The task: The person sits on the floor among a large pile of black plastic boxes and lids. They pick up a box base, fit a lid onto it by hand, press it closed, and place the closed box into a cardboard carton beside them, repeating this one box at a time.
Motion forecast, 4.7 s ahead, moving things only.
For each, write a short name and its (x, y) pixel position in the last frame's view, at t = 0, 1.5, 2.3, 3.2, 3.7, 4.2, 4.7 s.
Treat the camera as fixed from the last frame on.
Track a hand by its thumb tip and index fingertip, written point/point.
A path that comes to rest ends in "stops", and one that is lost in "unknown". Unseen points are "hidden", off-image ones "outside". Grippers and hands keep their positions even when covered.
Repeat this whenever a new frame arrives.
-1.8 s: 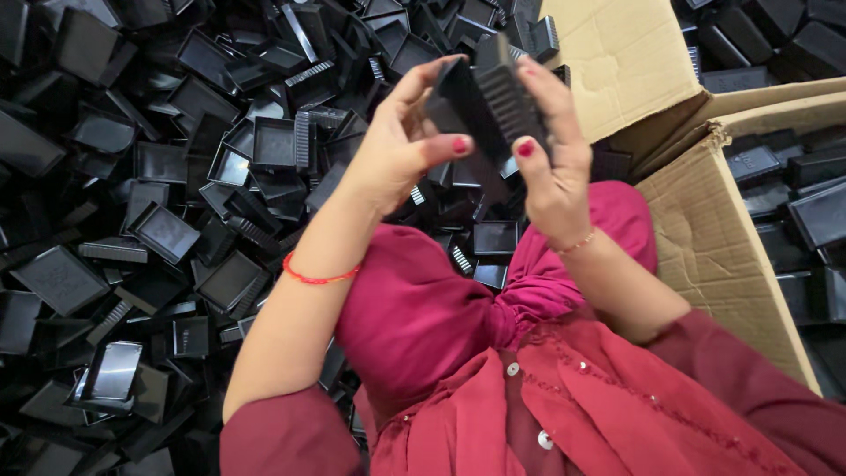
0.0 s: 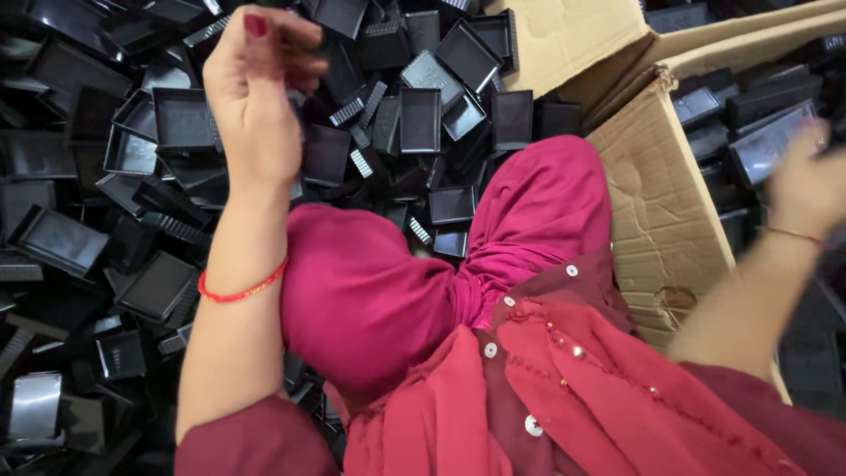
black ribbed plastic box base: hidden (454, 167) (417, 137) (452, 61) (646, 66) hidden hidden
black plastic lid: hidden (228, 9) (259, 49) (428, 84) (626, 74) hidden hidden
left hand: (252, 27)/(308, 47) (263, 58)/(244, 32) (256, 74)/(245, 5) (411, 47)/(380, 8) (407, 16)/(418, 20) (272, 11)/(295, 13) (171, 43)/(205, 53)

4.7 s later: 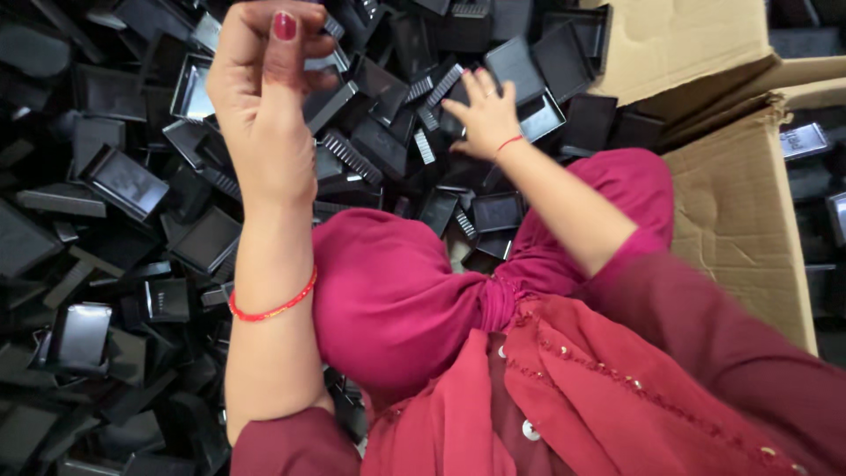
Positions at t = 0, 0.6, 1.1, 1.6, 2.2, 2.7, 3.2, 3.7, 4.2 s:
shallow black plastic tray: hidden (585, 25) (618, 47) stops
shallow black plastic tray: hidden hidden (437, 121) (498, 76) (591, 8) stops
black ribbed plastic box base: hidden hidden hidden (430, 104) (437, 104) (405, 83) hidden outside hidden
black plastic lid: hidden hidden hidden hidden hidden hidden (430, 3) (445, 52) (474, 33)
left hand: (284, 21)/(310, 32) (326, 15)/(345, 9) (312, 20)/(329, 15) (303, 28)/(325, 39) (320, 29)/(338, 44) (354, 31)/(370, 44) (403, 14)/outside (449, 59)/outside (489, 47)/outside
right hand: (455, 140)/(442, 98) (578, 19)/(586, 5) (455, 122)/(436, 100) unknown

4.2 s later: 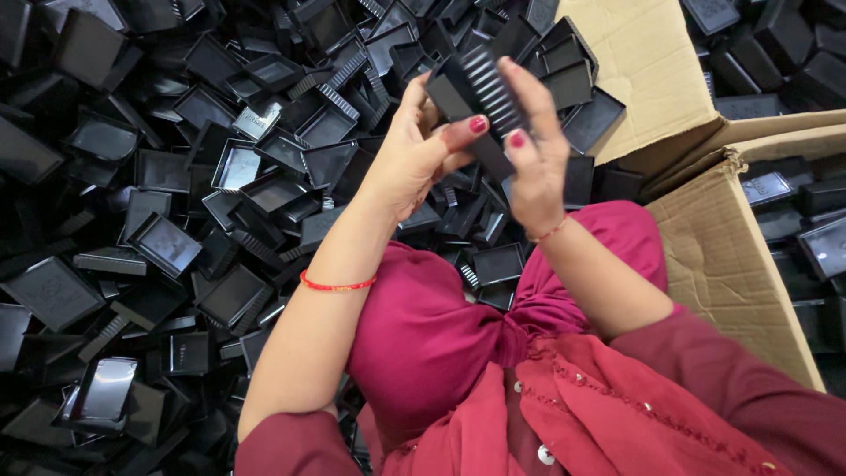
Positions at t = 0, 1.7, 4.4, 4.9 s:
black ribbed plastic box base: hidden hidden (504, 145) (485, 154)
left hand: (475, 126)/(455, 74) (321, 118)/(393, 97) unknown
right hand: (514, 131)/(508, 69) outside (495, 185)/(492, 136) (488, 183)/(474, 131)

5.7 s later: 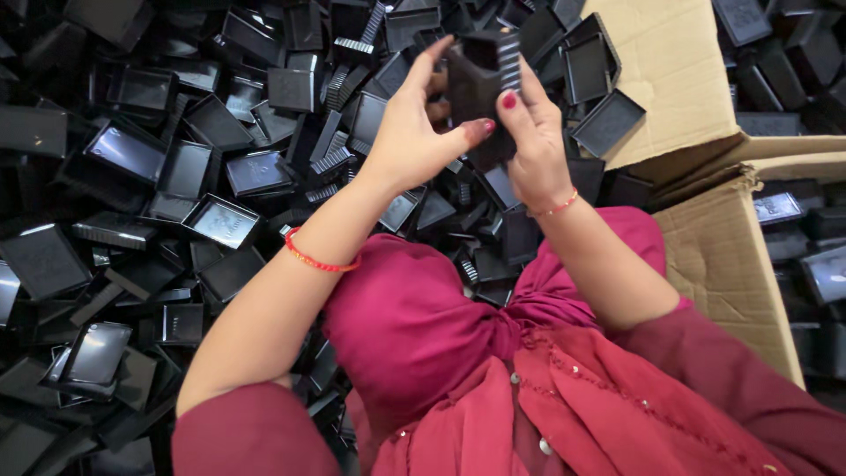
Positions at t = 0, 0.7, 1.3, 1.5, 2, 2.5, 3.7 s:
black ribbed plastic box base: (500, 86) (547, 134) outside stops
black plastic lid: (469, 99) (503, 126) hidden hidden hidden hidden hidden
black ribbed plastic box base: hidden hidden (502, 187) (502, 187) (502, 187) (532, 184) (622, 87)
black plastic lid: hidden hidden hidden hidden hidden (393, 185) (526, 94)
left hand: (482, 126)/(454, 45) (523, 134)/(494, 64) (474, 94)/(463, 98) (452, 98)/(444, 103) (423, 135)/(408, 120) (384, 219)/(392, 179) (556, 107)/(513, 1)
right hand: (508, 94)/(502, 44) (525, 172)/(541, 97) outside outside (487, 201)/(493, 160) (520, 206)/(524, 175) (619, 131)/(634, 58)

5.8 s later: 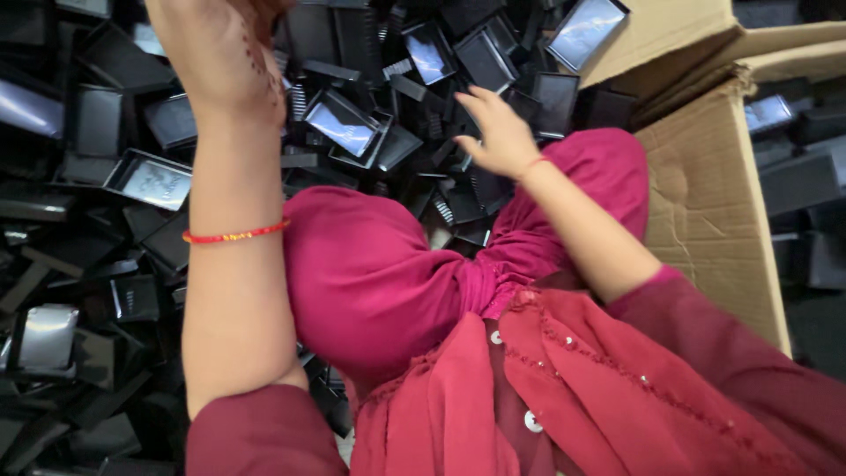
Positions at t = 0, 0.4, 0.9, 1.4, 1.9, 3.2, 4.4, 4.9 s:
black ribbed plastic box base: hidden (444, 84) (496, 125) (477, 130) outside (457, 20) hidden hidden
black plastic lid: hidden hidden hidden (366, 64) outside (433, 32) hidden hidden
right hand: (461, 135)/(463, 89) (446, 103)/(443, 72) (515, 132)/(504, 112) (515, 96)/(478, 91) (499, 17)/outside (457, 93)/outside unknown

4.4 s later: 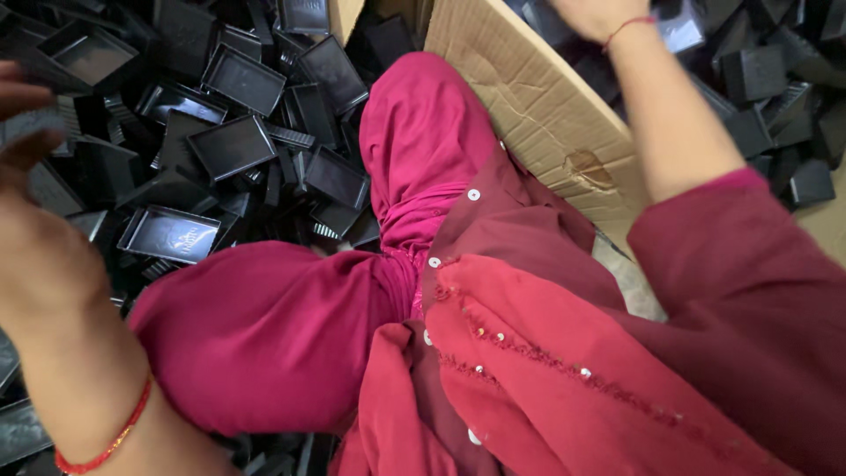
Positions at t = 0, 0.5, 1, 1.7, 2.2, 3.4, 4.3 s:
black ribbed plastic box base: hidden hidden hidden hidden hidden (111, 129) (20, 132)
closed black plastic box: hidden (749, 63) (829, 62) outside hidden hidden hidden
left hand: outside/(56, 137) (1, 189)/(41, 146) unknown

